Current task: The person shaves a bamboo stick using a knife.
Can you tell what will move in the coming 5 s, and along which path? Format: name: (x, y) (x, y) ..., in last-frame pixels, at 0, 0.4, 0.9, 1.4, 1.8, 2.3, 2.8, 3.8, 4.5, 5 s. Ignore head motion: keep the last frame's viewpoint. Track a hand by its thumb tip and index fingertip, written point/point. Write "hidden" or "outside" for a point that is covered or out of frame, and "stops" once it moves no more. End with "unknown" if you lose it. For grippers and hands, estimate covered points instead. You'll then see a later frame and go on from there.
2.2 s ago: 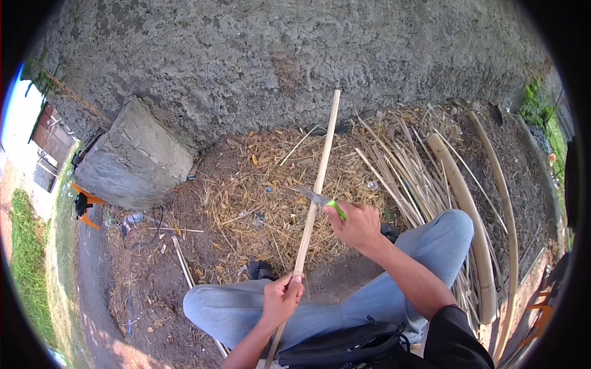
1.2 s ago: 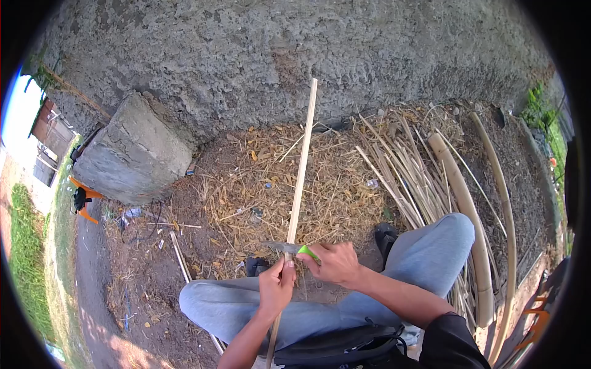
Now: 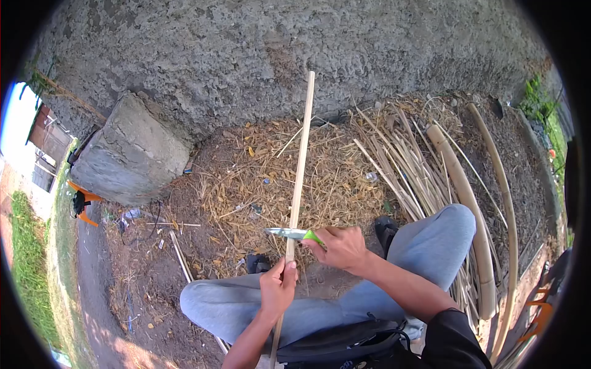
long thin bamboo stick: (295, 220) (289, 215) (289, 214) (293, 213) (294, 225) (299, 224) (299, 225) (296, 230) (292, 244) (305, 246)
knife with a green handle: (306, 235) (297, 254) (297, 249) (298, 244) (307, 222) (316, 207) (312, 217) (324, 197) (339, 193) (363, 197)
left hand: (292, 265)/(296, 266) (290, 263)/(294, 266) (289, 263)/(294, 263) (292, 265)/(296, 268) (294, 268)/(299, 270) (295, 270)/(298, 273) (296, 271)/(299, 273) (292, 290)/(294, 291) (275, 312)/(277, 311) (285, 312)/(286, 312)
right hand: (306, 242)/(320, 239) (298, 259)/(312, 255) (299, 257)/(314, 253) (302, 250)/(317, 247) (304, 234)/(320, 233) (311, 225)/(324, 223) (310, 225)/(325, 224) (319, 211)/(333, 214) (338, 200)/(343, 212) (339, 218)/(339, 218)

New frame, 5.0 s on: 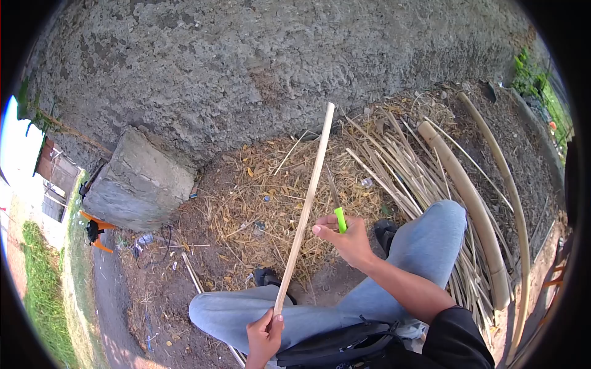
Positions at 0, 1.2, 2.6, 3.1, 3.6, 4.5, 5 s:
long thin bamboo stick: (294, 255) (284, 250) (369, 189) (153, 194) (243, 236) (282, 259) (296, 245)
knife with a green handle: (338, 206) (353, 194) (421, 153) (158, 177) (296, 202) (284, 273) (303, 237)
left hand: (279, 315)/(281, 316) (247, 283)/(238, 270) (248, 254)/(244, 249) (261, 238)/(264, 220) (223, 279)/(221, 277) (278, 291)/(284, 296) (288, 274)/(296, 269)
right hand: (316, 227)/(318, 227) (338, 208)/(331, 210) (403, 155)/(391, 151) (156, 201)/(163, 211) (293, 214)/(293, 219) (288, 282)/(301, 274) (309, 247)/(318, 241)

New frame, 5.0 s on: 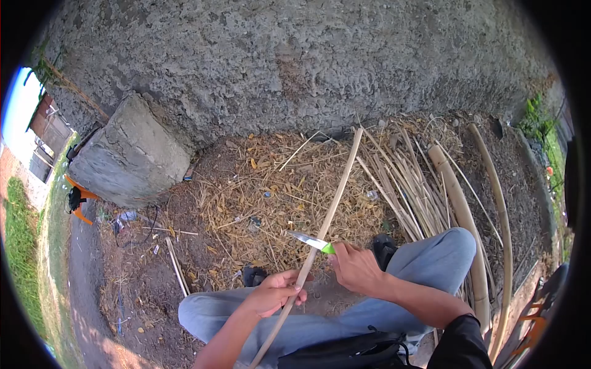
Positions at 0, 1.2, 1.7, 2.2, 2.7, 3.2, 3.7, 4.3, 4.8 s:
long thin bamboo stick: (313, 254) (298, 259) (296, 252) (293, 246) (296, 246) (310, 252) (298, 252) (302, 250) (303, 249)
knife with a green handle: (323, 246) (305, 273) (306, 257) (301, 262) (305, 260) (342, 211) (305, 272) stops
left hand: (301, 284)/(310, 279) (293, 276)/(298, 282) (291, 270)/(294, 278) (287, 264)/(293, 272) (291, 267)/(296, 275) (298, 276)/(302, 285) (289, 277)/(293, 287) stops
right hand: (329, 258)/(338, 252) (310, 282)/(315, 273) (310, 264)/(315, 255) (305, 269)/(312, 261) (308, 269)/(316, 261) (343, 220)/(350, 220) (310, 280)/(317, 270) stops

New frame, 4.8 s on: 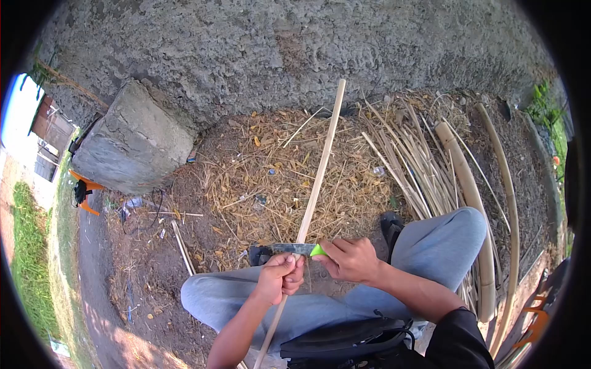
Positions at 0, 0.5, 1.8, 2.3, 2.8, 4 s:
long thin bamboo stick: (306, 224) (316, 235) (318, 243) (315, 244) (312, 245) (315, 256)
knife with a green handle: (312, 250) (357, 182) (371, 159) (343, 190) (359, 174) (379, 167)
left hand: (294, 254)/(299, 266) (303, 266)/(307, 274) (302, 274)/(304, 282) unknown
right hand: (317, 259)/(323, 244) (358, 190)/(364, 190) (362, 175)/(376, 178) (345, 199)/(360, 200) (358, 182)/(371, 187) (377, 172)/(388, 178)

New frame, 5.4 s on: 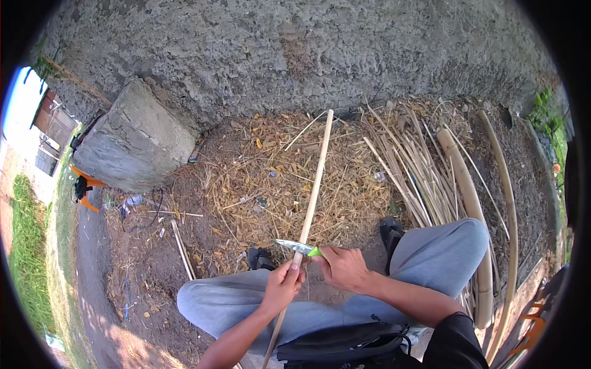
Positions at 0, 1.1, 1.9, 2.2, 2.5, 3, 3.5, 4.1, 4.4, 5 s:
long thin bamboo stick: (303, 241) (307, 233) (309, 237) (314, 238) (310, 238) (309, 233) (312, 238) (304, 232) (302, 230) (297, 224)
knife with a green handle: (311, 251) (308, 247) (319, 225) (318, 238) (329, 207) (311, 257) (334, 213) (310, 258) (310, 256) (308, 249)
left hand: (297, 264)/(302, 272) (296, 269)/(302, 275) (297, 274)/(306, 270) (300, 277)/(307, 271) (298, 275)/(307, 271) (295, 274)/(303, 272) (300, 274)/(309, 271) (293, 271)/(302, 267) (291, 269)/(299, 265) (289, 262)/(298, 258)
right hand: (314, 261)/(323, 256) (313, 252)/(321, 247) (322, 234)/(331, 231) (324, 246)/(333, 240) (332, 216)/(340, 214) (315, 266)/(325, 256) (337, 222)/(346, 222) (316, 266)/(322, 256) (314, 263)/(321, 256) (311, 256)/(322, 251)

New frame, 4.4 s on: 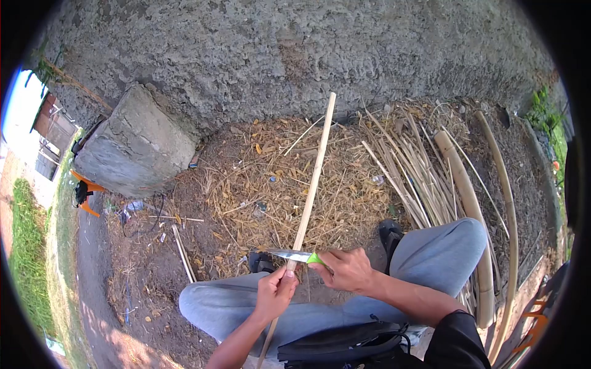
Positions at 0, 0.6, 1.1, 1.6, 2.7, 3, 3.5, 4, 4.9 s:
long thin bamboo stick: (301, 232) (297, 227) (302, 236) (293, 242) (295, 239) (309, 243) (302, 253) (302, 268) (293, 266)
knife with a green handle: (309, 257) (307, 251) (303, 260) (301, 253) (304, 248) (338, 203) (333, 212) (328, 222) (366, 182)
left hand: (291, 271)/(299, 267) (289, 263)/(298, 260) (294, 267)/(299, 279) (292, 258)/(294, 265) (294, 258)/(296, 260) (303, 270)/(305, 273) (292, 295)/(294, 293) (288, 315)/(290, 313) (270, 326)/(275, 322)
right hand: (313, 265)/(321, 258) (311, 258)/(321, 252) (308, 268)/(319, 261) (304, 262)/(318, 255) (306, 254)/(320, 247) (339, 211)/(352, 215) (334, 221)/(349, 222) (329, 228)/(344, 228) (368, 187)/(375, 193)

